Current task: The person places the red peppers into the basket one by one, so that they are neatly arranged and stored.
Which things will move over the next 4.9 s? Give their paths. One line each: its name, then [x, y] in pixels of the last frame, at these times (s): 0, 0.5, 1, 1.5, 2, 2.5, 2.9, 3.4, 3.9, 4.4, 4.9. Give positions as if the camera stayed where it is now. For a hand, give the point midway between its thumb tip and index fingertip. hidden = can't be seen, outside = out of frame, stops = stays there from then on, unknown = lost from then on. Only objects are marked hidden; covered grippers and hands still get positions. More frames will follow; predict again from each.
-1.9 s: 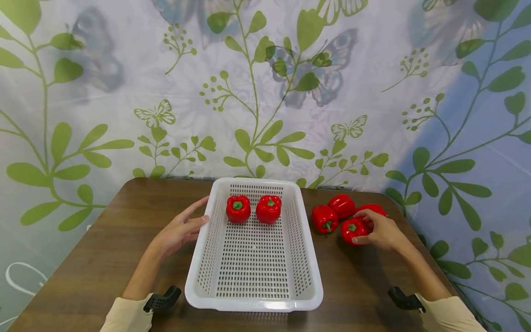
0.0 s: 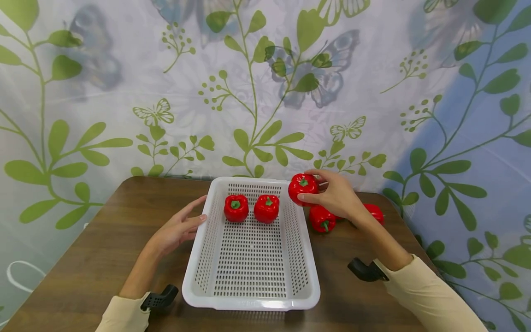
red bell pepper: [303, 189] [273, 192] [257, 195] [246, 206] [237, 219] [232, 224] [230, 226] stops
right hand: [307, 185] [277, 186] [261, 191] [247, 201] [237, 214] [232, 219] [232, 221] [231, 222] [232, 223] [243, 213] [268, 202]

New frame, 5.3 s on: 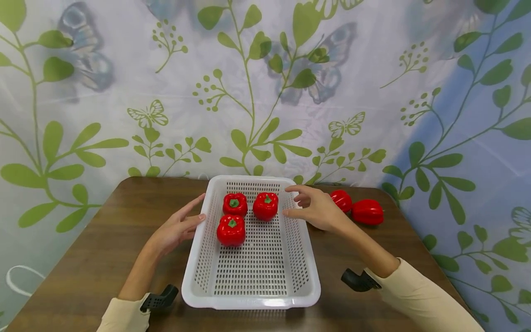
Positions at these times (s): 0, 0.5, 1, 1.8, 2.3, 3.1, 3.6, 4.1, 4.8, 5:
right hand: [289, 202] [320, 197] [344, 193] [381, 193] [384, 199] [380, 203] [381, 204] [385, 205] [380, 204] [377, 203]

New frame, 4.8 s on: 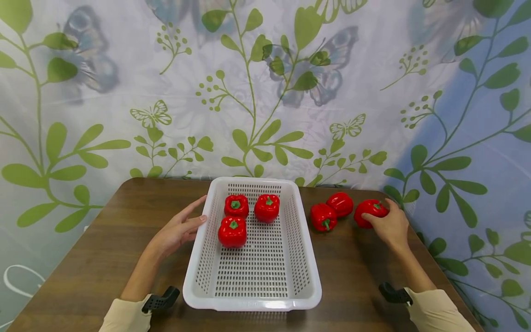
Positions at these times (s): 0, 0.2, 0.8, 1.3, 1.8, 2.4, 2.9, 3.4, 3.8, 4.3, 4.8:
red bell pepper: [371, 213] [370, 213] [369, 210] [363, 201] [350, 196] [325, 195] [297, 198] [280, 214] [272, 223] [268, 227] [268, 230]
right hand: [381, 206] [378, 205] [376, 205] [370, 196] [356, 191] [331, 191] [303, 197] [285, 213] [277, 222] [274, 225] [273, 228]

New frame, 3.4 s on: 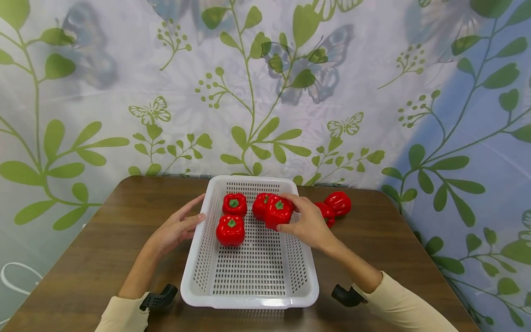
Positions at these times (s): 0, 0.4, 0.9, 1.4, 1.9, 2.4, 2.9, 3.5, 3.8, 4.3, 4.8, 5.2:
red bell pepper: [278, 212] [271, 221] [267, 225] stops
right hand: [283, 212] [276, 220] [272, 224] [271, 226] [270, 230] [270, 227] [270, 228] [269, 225] [276, 216] [307, 197] [333, 192] [332, 203]

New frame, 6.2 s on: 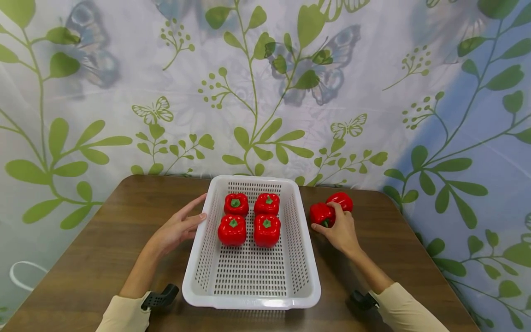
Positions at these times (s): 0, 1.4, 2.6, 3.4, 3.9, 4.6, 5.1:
red bell pepper: [322, 215] [324, 215] [327, 198] [311, 194] [287, 200] [260, 220] [246, 244]
right hand: [326, 215] [329, 210] [331, 192] [313, 187] [287, 194] [257, 220] [245, 241]

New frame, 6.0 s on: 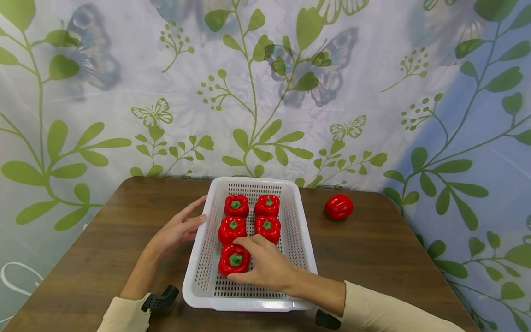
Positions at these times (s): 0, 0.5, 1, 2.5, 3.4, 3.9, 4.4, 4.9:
right hand: [234, 261] [231, 264] [230, 264] [267, 228] [332, 183] [350, 184] [354, 192] [352, 196]

